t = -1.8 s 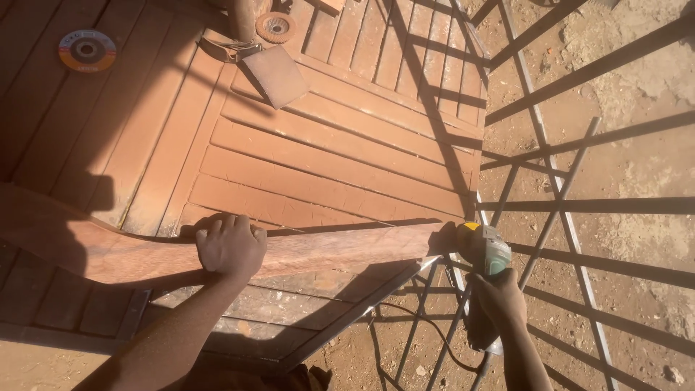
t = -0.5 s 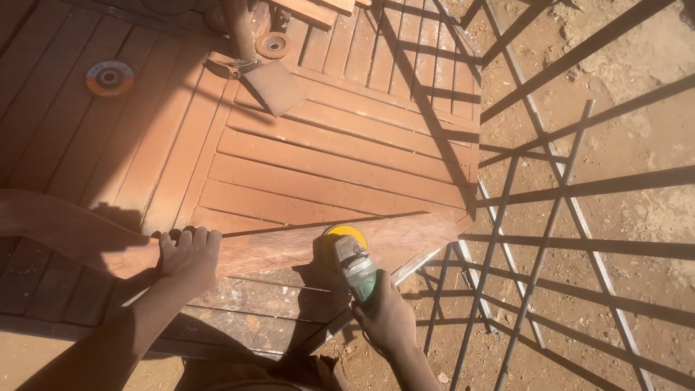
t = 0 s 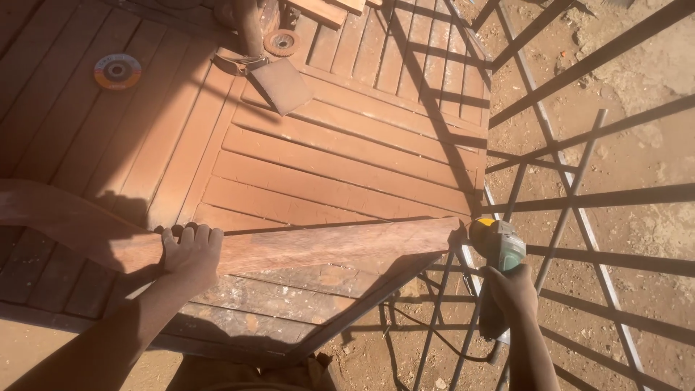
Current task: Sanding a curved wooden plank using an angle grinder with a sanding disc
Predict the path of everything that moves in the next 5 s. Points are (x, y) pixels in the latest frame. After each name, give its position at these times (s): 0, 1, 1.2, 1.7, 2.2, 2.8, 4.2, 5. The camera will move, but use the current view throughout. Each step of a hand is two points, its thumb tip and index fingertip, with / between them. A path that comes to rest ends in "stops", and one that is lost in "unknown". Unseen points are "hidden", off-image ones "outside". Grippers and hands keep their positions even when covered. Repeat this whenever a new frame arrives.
green angle grinder with yellow sanding disc: (504, 255) (360, 249) (440, 251) (263, 278) (411, 267) (145, 267) (103, 292) outside
long curved wooden plank: (141, 250) (72, 223) (78, 224) (85, 226) (77, 223) (42, 204) (86, 208) (6, 203)
left hand: (210, 277)/(215, 238) (153, 280)/(170, 226) (149, 274)/(172, 225) (159, 279)/(172, 226) (161, 277)/(170, 225) (5, 234)/outside outside outside
right hand: (483, 272)/(505, 273) (342, 283)/(368, 272) (409, 267)/(447, 265) (267, 315)/(287, 293) (383, 290)/(415, 290) (125, 314)/(155, 295) (64, 333)/(106, 323) outside

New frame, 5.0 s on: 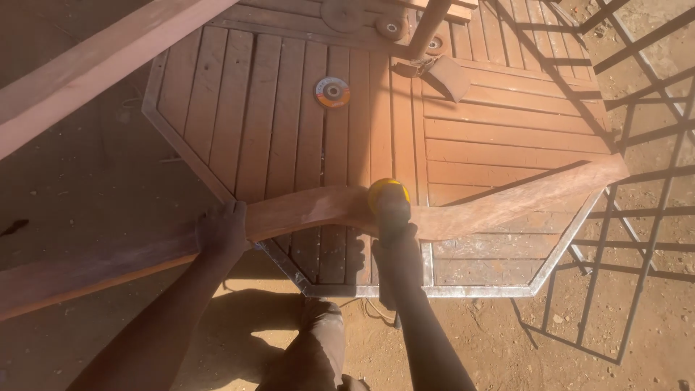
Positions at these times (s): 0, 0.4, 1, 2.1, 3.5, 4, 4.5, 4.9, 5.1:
green angle grinder with yellow sanding disc: (394, 220) (384, 221) (226, 218) (124, 257) outside outside outside (123, 272) (15, 303)
long curved wooden plank: (331, 204) (327, 205) (315, 202) (303, 206) (158, 224) (161, 223) (205, 216) (213, 214) (189, 220)
left hand: (238, 232)/(237, 216) (240, 233)/(235, 213) (170, 278)/(162, 234) outside outside outside outside outside outside
right hand: (380, 243)/(401, 238) (366, 245)/(386, 237) (228, 253)/(244, 233) (115, 298)/(140, 277) outside outside outside/(12, 333) (89, 309)/(148, 281) outside/(35, 323)

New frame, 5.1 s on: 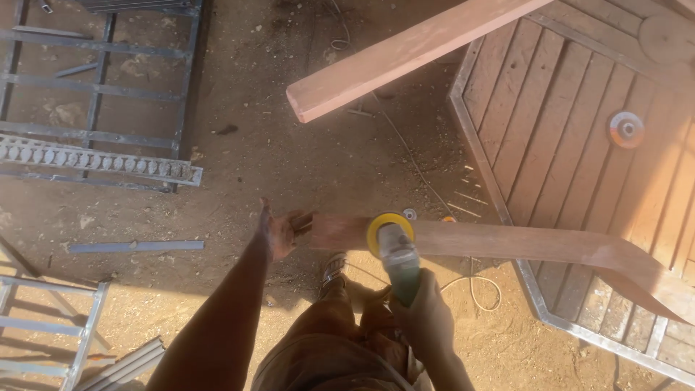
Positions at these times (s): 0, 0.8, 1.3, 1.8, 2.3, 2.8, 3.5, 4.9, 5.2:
green angle grinder with yellow sanding disc: (400, 261) (552, 303) (546, 347) (532, 318) (511, 279) (478, 263) (396, 248) (375, 262) (360, 269)
long curved wooden plank: (548, 244) (555, 247) (578, 245) (616, 260) (565, 253) (555, 255) (530, 254) (547, 250) (552, 252)
left hand: (259, 199)/(307, 212) (302, 204)/(316, 213) (331, 194)/(330, 218) (325, 196)/(316, 235) (327, 207)/(331, 218) (327, 206)/(337, 214) (323, 204)/(333, 215) (325, 208)/(342, 220) (325, 211)/(343, 218)
right hand: (394, 300)/(416, 285) (517, 315)/(532, 317) (506, 360)/(514, 358) (502, 345)/(510, 340) (488, 313)/(499, 313) (453, 290)/(479, 290) (381, 292)/(410, 279) (354, 305)/(382, 302) (342, 314)/(371, 310)

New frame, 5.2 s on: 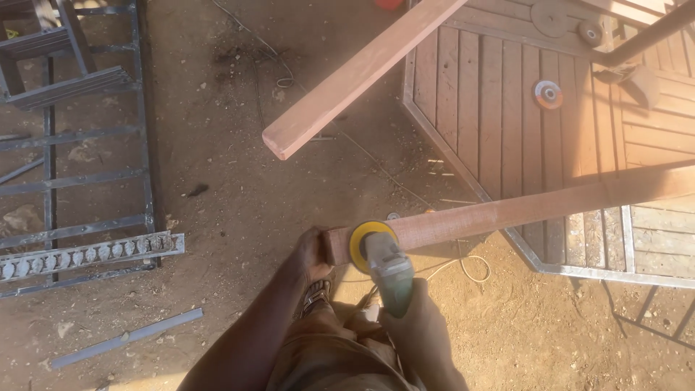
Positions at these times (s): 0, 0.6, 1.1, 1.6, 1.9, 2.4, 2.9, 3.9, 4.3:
green angle grinder with yellow sanding disc: (390, 270) (401, 273) (486, 254) (381, 259) (466, 243) (384, 249) (452, 235) (415, 253) (519, 245)
long curved wooden plank: (538, 206) (538, 207) (532, 208) (514, 215) (514, 214) (509, 216) (519, 213) (524, 212) (545, 207)
left hand: (334, 232)/(352, 233) (337, 233)/(353, 235) (334, 232)/(351, 236) (334, 232)/(350, 232) (331, 229)/(347, 236) (296, 218)/(346, 229) (299, 217)/(347, 229) (323, 216)/(350, 231) (338, 229)/(348, 235)
right hand: (388, 315)/(411, 304) (388, 313)/(417, 307) (466, 281)/(491, 283) (385, 299)/(406, 286) (451, 275)/(476, 269) (388, 292)/(408, 277) (445, 266)/(469, 259) (414, 290)/(434, 276) (497, 269)/(527, 257)

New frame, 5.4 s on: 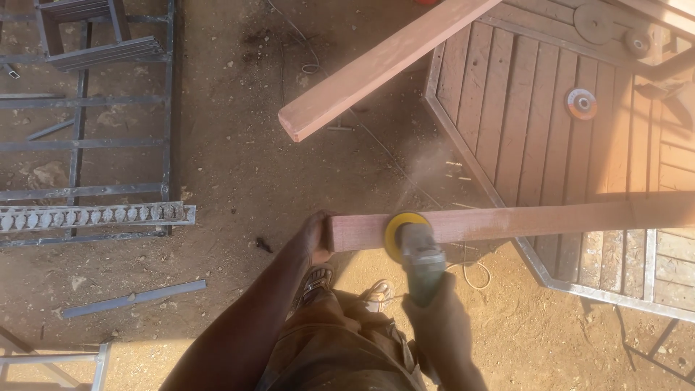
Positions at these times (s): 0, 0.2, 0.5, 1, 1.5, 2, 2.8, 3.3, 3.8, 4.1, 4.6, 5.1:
green angle grinder with yellow sanding disc: (422, 262) (377, 265) (399, 261) (482, 252) (440, 250) (550, 249) (510, 240) (628, 231) (529, 251) (622, 259) (500, 269) (611, 262)
long curved wooden plank: (543, 219) (544, 218) (541, 218) (539, 220) (549, 221) (573, 220) (602, 219) (584, 221) (598, 217) (590, 222) (609, 227) (612, 225)
left hand: (339, 216)/(349, 222) (346, 221)/(352, 223) (346, 217)/(353, 223) (339, 216)/(348, 222) (337, 216)/(349, 222) (329, 214)/(332, 219) (382, 215)/(363, 205) (390, 243)/(398, 216) (391, 245)/(396, 214) (394, 242)/(398, 213) stops
right hand: (411, 300)/(434, 291) (360, 304)/(398, 296) (390, 303)/(414, 296) (465, 279)/(492, 279) (432, 287)/(455, 279) (537, 275)/(563, 260) (523, 280)/(531, 255) (604, 253)/(631, 245) (535, 292)/(548, 276) (599, 278)/(626, 273) (509, 306)/(523, 281) (589, 277)/(613, 275)

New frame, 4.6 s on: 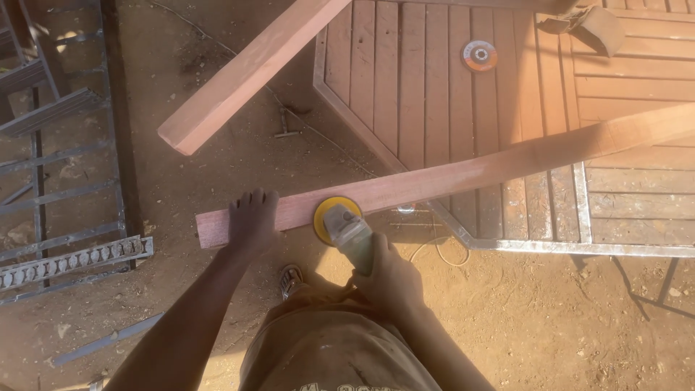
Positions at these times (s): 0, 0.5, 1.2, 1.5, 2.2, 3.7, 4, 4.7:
green angle grinder with yellow sanding disc: (352, 237) (479, 208) (460, 209) (448, 214) (375, 230) (235, 219) (250, 222) (591, 146)
long curved wooden plank: (478, 173) (479, 170) (463, 169) (459, 170) (440, 174) (404, 173) (416, 175) (499, 166)
left hand: (270, 228)/(273, 204) (278, 231)/(273, 204) (273, 229)/(269, 205) (223, 184)/(221, 192) (190, 189)/(225, 210) (177, 227)/(218, 201) (168, 203)/(218, 206) (254, 212)/(238, 222)
right hand: (361, 272)/(380, 244) (458, 227)/(487, 221) (441, 231)/(474, 219) (419, 237)/(457, 234) (359, 260)/(390, 251) (238, 261)/(259, 240) (259, 260)/(278, 240) (596, 173)/(607, 158)

